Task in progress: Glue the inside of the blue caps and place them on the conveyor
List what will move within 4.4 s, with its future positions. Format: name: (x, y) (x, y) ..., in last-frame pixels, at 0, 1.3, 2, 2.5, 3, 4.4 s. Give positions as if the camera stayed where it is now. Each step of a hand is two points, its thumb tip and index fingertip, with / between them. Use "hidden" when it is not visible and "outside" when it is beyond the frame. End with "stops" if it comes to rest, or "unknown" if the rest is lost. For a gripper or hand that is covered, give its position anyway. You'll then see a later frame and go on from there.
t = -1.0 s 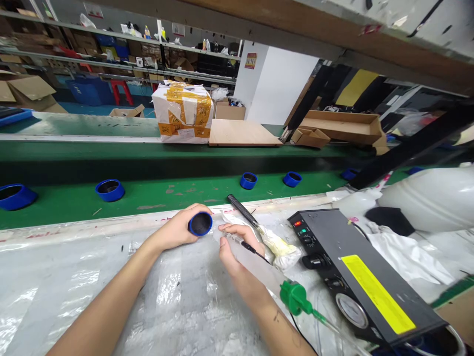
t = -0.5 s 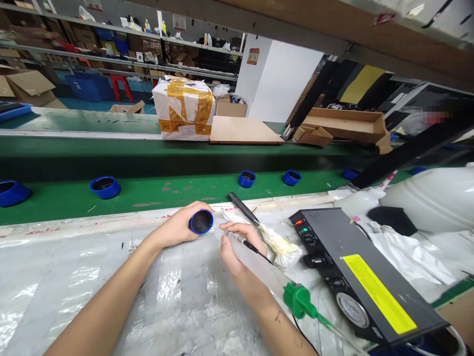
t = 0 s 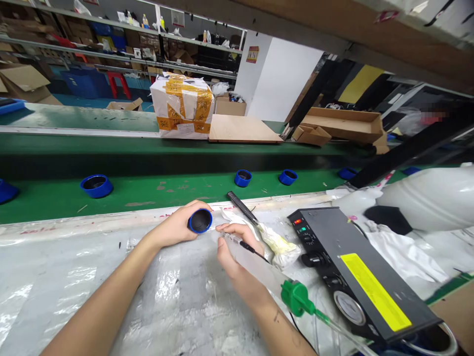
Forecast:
clear glue syringe with green adapter: (261, 271) (251, 276) (246, 277) (248, 276) (251, 271) (267, 274)
left hand: (196, 231)/(212, 215) (204, 232)/(214, 218) (208, 234)/(215, 220) (204, 234)/(215, 219) (207, 233)/(215, 219) (200, 233)/(215, 218)
right hand: (222, 238)/(222, 232) (209, 246)/(210, 237) (208, 246)/(209, 236) (208, 243)/(211, 232) (212, 238)/(216, 226) (227, 232)/(230, 226)

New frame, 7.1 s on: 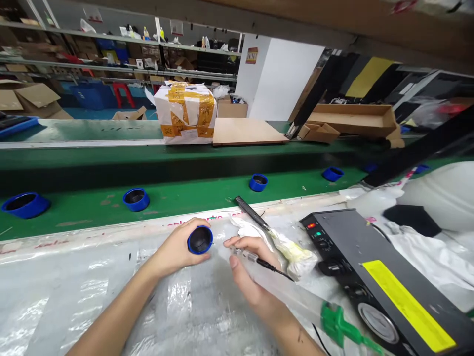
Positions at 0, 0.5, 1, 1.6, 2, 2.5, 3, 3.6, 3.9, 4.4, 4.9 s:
clear glue syringe with green adapter: (283, 289) (270, 295) (271, 294) (265, 298) (262, 302) (259, 300) (256, 300) (255, 297) (256, 292) (260, 286) (266, 284)
right hand: (234, 256)/(234, 249) (227, 261)/(227, 254) (224, 265)/(224, 257) (220, 270)/(219, 262) (217, 273)/(216, 264) (212, 274)/(212, 264) (212, 273)/(210, 263) (213, 268)/(212, 258) (211, 266)/(214, 252) (216, 259)/(219, 246) (221, 253)/(225, 242)

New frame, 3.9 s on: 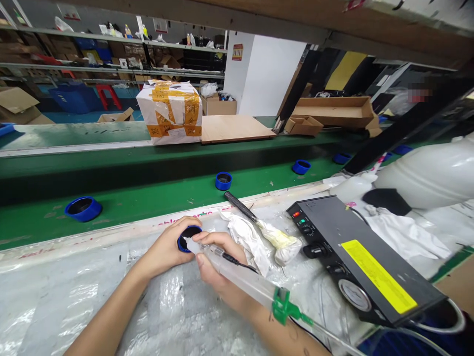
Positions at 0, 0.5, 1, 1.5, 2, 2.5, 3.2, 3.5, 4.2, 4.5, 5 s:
clear glue syringe with green adapter: (240, 278) (244, 272) (249, 269) (254, 269) (259, 271) (258, 283) (255, 283) (253, 279) (253, 269) (251, 251) (263, 266)
blue cap with black interior: (190, 238) (190, 238) (190, 239) (188, 240) (185, 241) (183, 242) (185, 241) (187, 240) (152, 192) (138, 195) (138, 195)
blue cap with black interior: (223, 181) (223, 181) (223, 181) (223, 181) (223, 181) (223, 181) (223, 181) (223, 181) (223, 181) (223, 181) (232, 217)
left hand: (193, 251)/(203, 230) (201, 248)/(203, 230) (200, 247)/(204, 229) (199, 247)/(203, 228) (198, 248)/(202, 228) (196, 247)/(201, 228) (196, 247)/(201, 227) (198, 247)/(201, 227) (159, 193)/(140, 180) (198, 187)/(184, 170) (203, 217)/(199, 204)
right hand: (199, 258)/(200, 245) (202, 251)/(205, 238) (208, 245)/(211, 234) (212, 243)/(215, 234) (216, 241)/(217, 234) (214, 246)/(214, 239) (213, 252)/(212, 245) (213, 251)/(213, 242) (225, 237)/(222, 226) (232, 228)/(231, 217) (237, 235)/(243, 216)

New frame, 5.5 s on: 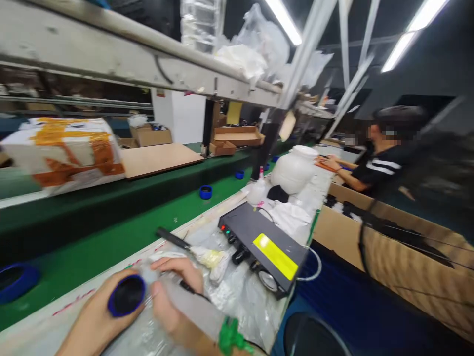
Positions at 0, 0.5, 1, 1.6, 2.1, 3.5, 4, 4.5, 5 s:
clear glue syringe with green adapter: (194, 310) (191, 296) (185, 303) (185, 303) (184, 300) (178, 309) (173, 319) (172, 319) (168, 326)
blue cap with black interior: (127, 295) (110, 298) (107, 302) (109, 300) (108, 302) (109, 301) (110, 302) (110, 304) (110, 306)
right hand: (150, 286)/(152, 270) (147, 293)/(148, 284) (145, 291)/(142, 285) (146, 292)/(143, 288) (146, 292)/(142, 290) (133, 314)/(129, 309) (126, 322)/(122, 318) (123, 323)/(119, 316) (119, 324)/(115, 314)

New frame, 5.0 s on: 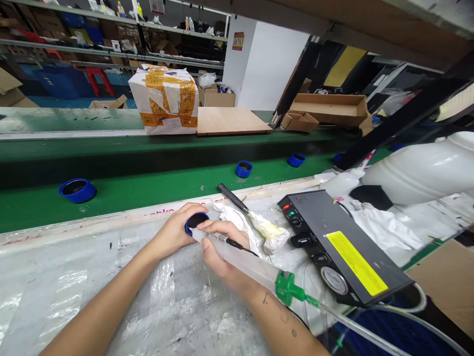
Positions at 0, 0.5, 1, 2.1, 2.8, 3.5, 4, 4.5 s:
clear glue syringe with green adapter: (244, 262) (244, 261) (248, 259) (258, 254) (259, 257) (259, 258) (262, 254) (260, 252)
blue cap with black interior: (196, 224) (199, 225) (199, 224) (199, 223) (193, 224) (193, 225) (195, 224) (144, 187)
left hand: (204, 231)/(208, 214) (203, 232)/(208, 214) (207, 232)/(210, 218) (206, 231)/(209, 214) (206, 231)/(208, 215) (206, 231)/(207, 214) (206, 231)/(207, 214) (161, 195)/(142, 181)
right hand: (204, 240)/(204, 232) (205, 238)/(207, 228) (208, 234)/(210, 226) (217, 226)/(219, 220) (219, 226)/(219, 220) (220, 228)/(220, 222) (220, 227)/(220, 223) (225, 223)/(227, 210)

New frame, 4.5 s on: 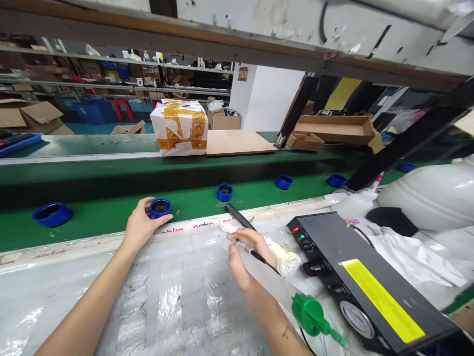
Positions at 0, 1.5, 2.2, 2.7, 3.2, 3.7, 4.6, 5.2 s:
clear glue syringe with green adapter: (268, 279) (278, 273) (264, 276) (264, 273) (263, 272) (261, 275) (256, 283) (253, 287)
blue cap with black interior: (159, 208) (140, 208) stops
blue cap with black interior: (224, 192) (201, 239) (199, 245) (201, 246) (202, 247) stops
left hand: (172, 214)/(156, 199) (197, 248)/(203, 222) (202, 252)/(210, 233) (202, 253)/(210, 233) (203, 253)/(212, 235) (202, 254)/(211, 236) (208, 256)/(213, 237) (211, 257)/(213, 238)
right hand: (233, 245)/(235, 233) (239, 244)/(242, 238) (228, 250)/(228, 245) (228, 252)/(227, 247) (226, 256)/(226, 251) (223, 260)/(222, 256) (216, 266)/(215, 260) (213, 266)/(212, 262)

